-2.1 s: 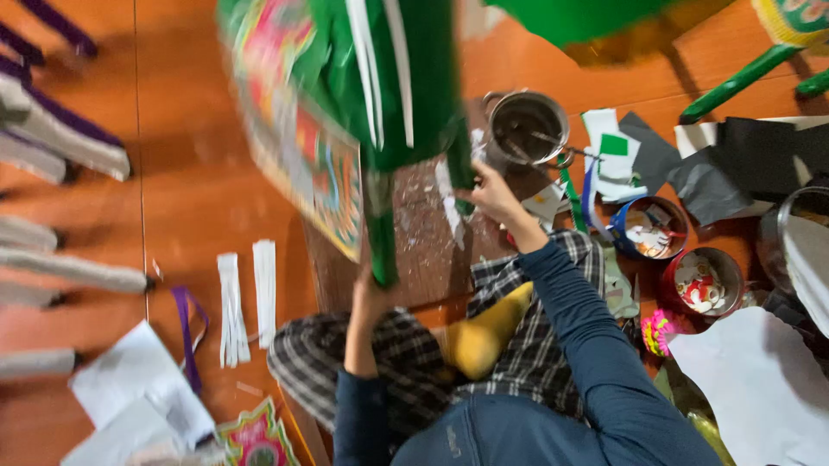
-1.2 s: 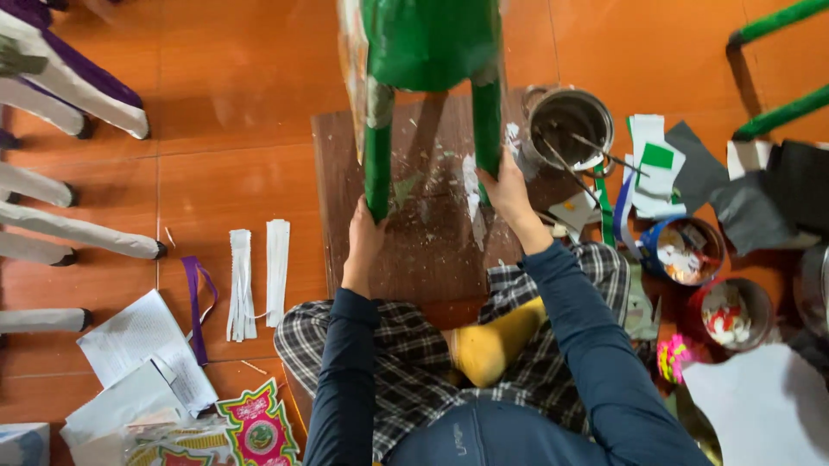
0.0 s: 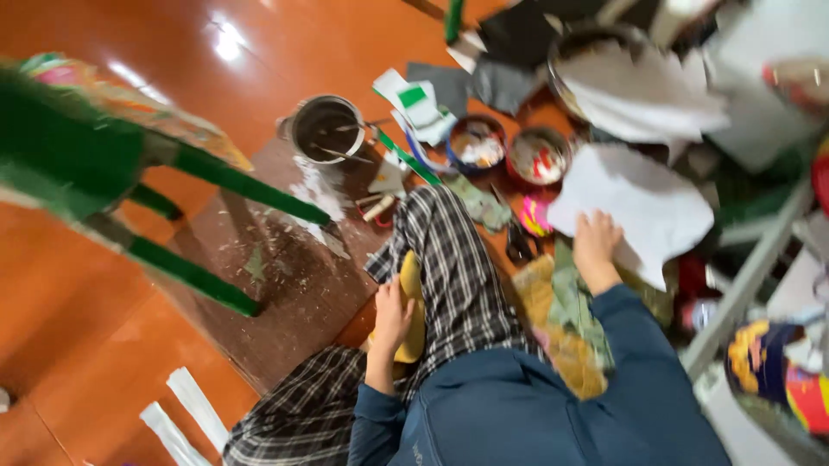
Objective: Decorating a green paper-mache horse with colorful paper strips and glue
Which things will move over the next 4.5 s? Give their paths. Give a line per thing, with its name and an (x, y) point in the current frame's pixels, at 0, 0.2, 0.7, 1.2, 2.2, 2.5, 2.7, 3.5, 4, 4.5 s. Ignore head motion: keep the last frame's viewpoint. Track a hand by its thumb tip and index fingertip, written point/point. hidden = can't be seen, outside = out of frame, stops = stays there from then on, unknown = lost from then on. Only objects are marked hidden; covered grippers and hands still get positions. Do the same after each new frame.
red and green patterned paper with white back: (635, 207) (636, 204) (629, 195) (420, 297) (292, 286) (314, 281) (309, 281) (306, 283) (306, 286) (300, 288)
thin glue stick applicator: (342, 154) (342, 154) (342, 154) (342, 154) (333, 150) (335, 160) (338, 161) (355, 230) (319, 255) (293, 317)
left hand: (417, 302)/(400, 274) (428, 297)/(400, 270) (420, 299)/(402, 279) (419, 317)/(391, 272) (258, 317)/(287, 301) (306, 312)/(301, 306) (305, 317)/(298, 309) (312, 324)/(294, 310) (313, 321)/(299, 314) (306, 320)/(306, 317)
right hand: (578, 227)/(578, 217) (580, 208)/(582, 209) (598, 216)/(600, 217) (390, 242)/(385, 192) (351, 169)/(341, 159) (360, 188)/(347, 171) (359, 184)/(352, 171) (381, 231)/(367, 230) (352, 261)/(329, 259) (329, 304)/(308, 312)

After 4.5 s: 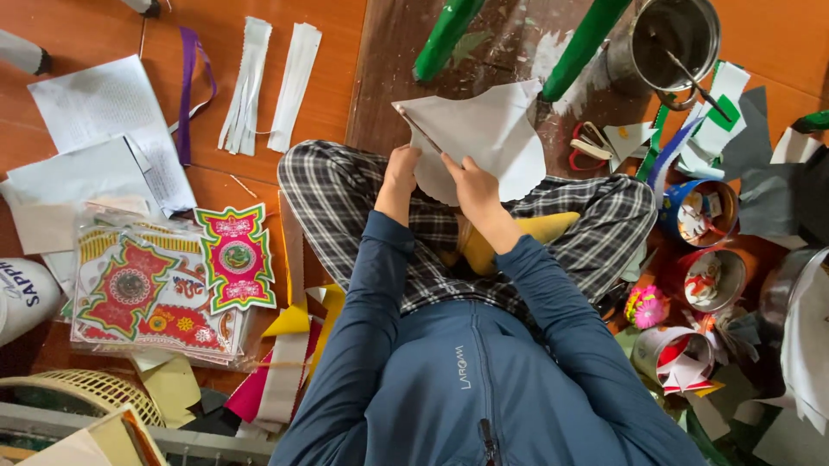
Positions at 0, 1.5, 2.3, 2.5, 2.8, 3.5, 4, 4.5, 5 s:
green paper-mache horse: (518, 26) (518, 26) (518, 26) (518, 26) (518, 26) (518, 26) (518, 26) (518, 26) outside
red and green patterned paper with white back: (477, 142) (466, 146) (473, 144) (472, 145) (471, 144) (472, 145) (470, 151) (474, 158) (486, 164)
thin glue stick applicator: (424, 135) (540, 122) (589, 129) (570, 117) (600, 134) (594, 174) (694, 119) (779, 171) (779, 171)
right hand: (463, 174)/(443, 154) (541, 169)/(535, 146) (573, 162)/(570, 145) (557, 158)/(555, 141) (583, 158)/(574, 145) (583, 193)/(584, 196) (641, 167)/(651, 142) (591, 89)/(648, 48) (580, 85)/(608, 56)

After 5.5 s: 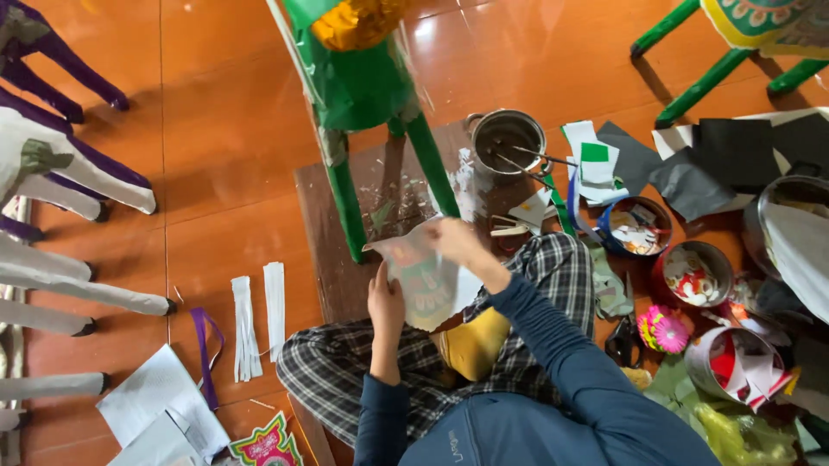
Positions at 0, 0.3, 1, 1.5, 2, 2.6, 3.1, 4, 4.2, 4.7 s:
red and green patterned paper with white back: (425, 274) (442, 272) (387, 254) (401, 192) (375, 133) (372, 131) (367, 137) (340, 134) (344, 136) (349, 141)
left hand: (395, 281)/(384, 262) (420, 280)/(408, 252) (357, 247)/(357, 233) (294, 156)/(304, 162) (272, 95)/(282, 101) (281, 74)/(293, 81) (283, 74)/(288, 76) (292, 89)/(264, 77) (300, 84)/(267, 81) (284, 68)/(286, 73)
right hand: (424, 242)/(422, 232) (397, 242)/(401, 235) (426, 258)/(416, 254) (453, 112)/(452, 124) (424, 49)/(433, 73) (396, 33)/(399, 45) (390, 28)/(393, 41) (396, 27)/(398, 30) (421, 41)/(421, 43) (458, 65)/(455, 63)

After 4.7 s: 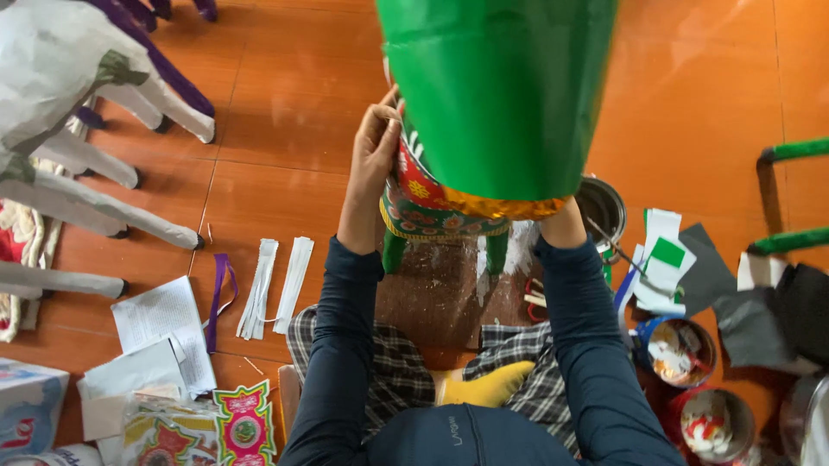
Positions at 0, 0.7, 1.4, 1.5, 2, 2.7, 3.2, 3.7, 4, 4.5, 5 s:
green paper-mache horse: (473, 136) (455, 150) (482, 160) (476, 165) (470, 172) (440, 165) (444, 163) (432, 183) (441, 179) (463, 145) (452, 162)
red and green patterned paper with white back: (438, 212) (446, 243) (464, 228) (464, 228) (464, 228) (464, 228) (464, 228) (429, 217) (441, 210) (463, 196) (461, 199)
left hand: (400, 121)/(400, 126) (399, 113)/(413, 103) (436, 105)/(435, 97) (421, 99)/(424, 89) (401, 212)/(375, 175) (515, 204)/(512, 181) (466, 265)/(463, 250) (493, 244)/(470, 204) (499, 245)/(491, 226) (398, 261)/(397, 257) (416, 234)/(421, 247)
right hand: (593, 187)/(590, 182) (535, 115)/(529, 106) (585, 155)/(583, 110) (579, 162)/(578, 130) (522, 215)/(524, 207) (503, 218)/(515, 197) (503, 250)/(498, 235) (459, 188)/(457, 174) (469, 189)/(470, 161) (503, 281)/(513, 266) (439, 200)/(520, 161)

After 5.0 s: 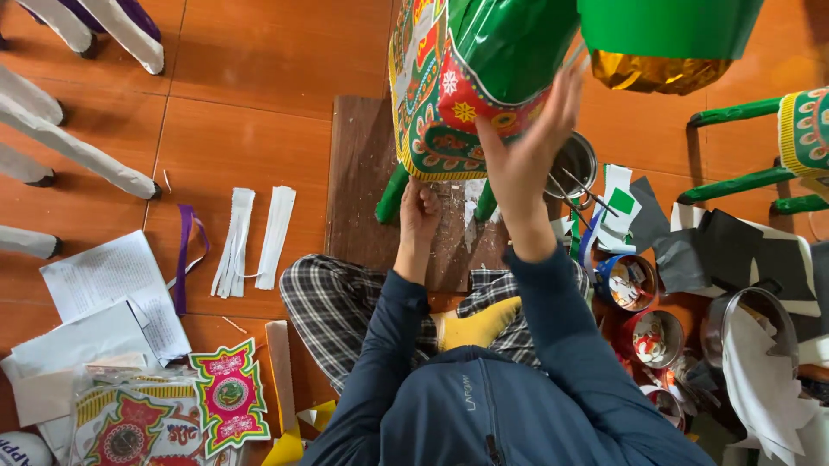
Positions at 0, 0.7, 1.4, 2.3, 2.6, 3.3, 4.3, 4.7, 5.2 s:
green paper-mache horse: (479, 78) (474, 74) (482, 104) (503, 75) (546, 63) (549, 50) (568, 58) (559, 66) (559, 57)
red and green patterned paper with white back: (466, 129) (471, 126) (472, 147) (460, 123) stops
left hand: (409, 174)/(414, 187) (377, 166)/(382, 173) (424, 139)/(426, 106) (496, 68)/outside (502, 43)/outside (549, 63)/outside (422, 14)/outside outside outside
right hand: (472, 112)/(561, 67) (500, 167)/(499, 166) (424, 186)/(425, 180) (690, 79)/(601, 12) (748, 13)/outside (636, 23)/outside (663, 23)/outside outside (641, 16)/outside

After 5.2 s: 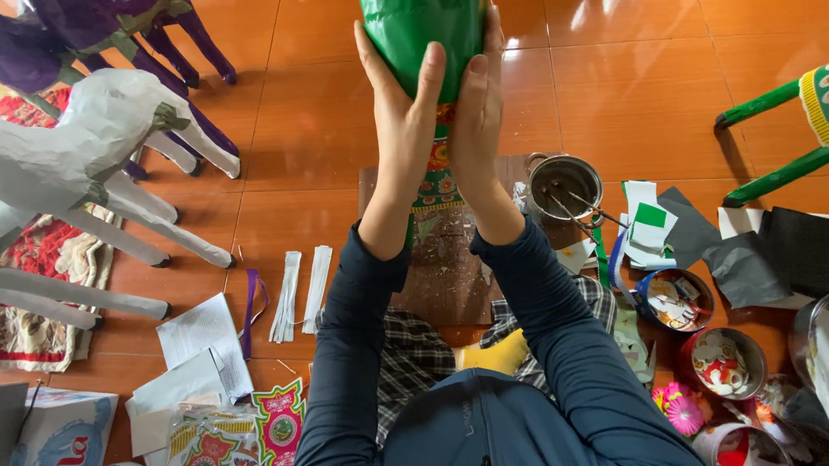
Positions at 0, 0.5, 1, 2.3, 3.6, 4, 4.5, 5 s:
green paper-mache horse: (438, 110) (434, 114) (433, 123) (450, 131) (472, 126) (442, 139) (416, 135) (426, 162)
left hand: (439, 60)/(363, 22) (371, 73)/(329, 33) (402, 137)/(383, 97) (406, 238)/(395, 212) (401, 239)/(393, 212) (399, 248)/(383, 235) (376, 199)/(388, 191) (401, 271)/(404, 267)
right hand: (481, 65)/(488, 10) (533, 59)/(523, 14) (496, 63)/(531, 8) (496, 221)/(494, 209) (472, 229)/(488, 210) (489, 260)/(499, 244) (469, 298)/(468, 296) (481, 294)/(485, 296)

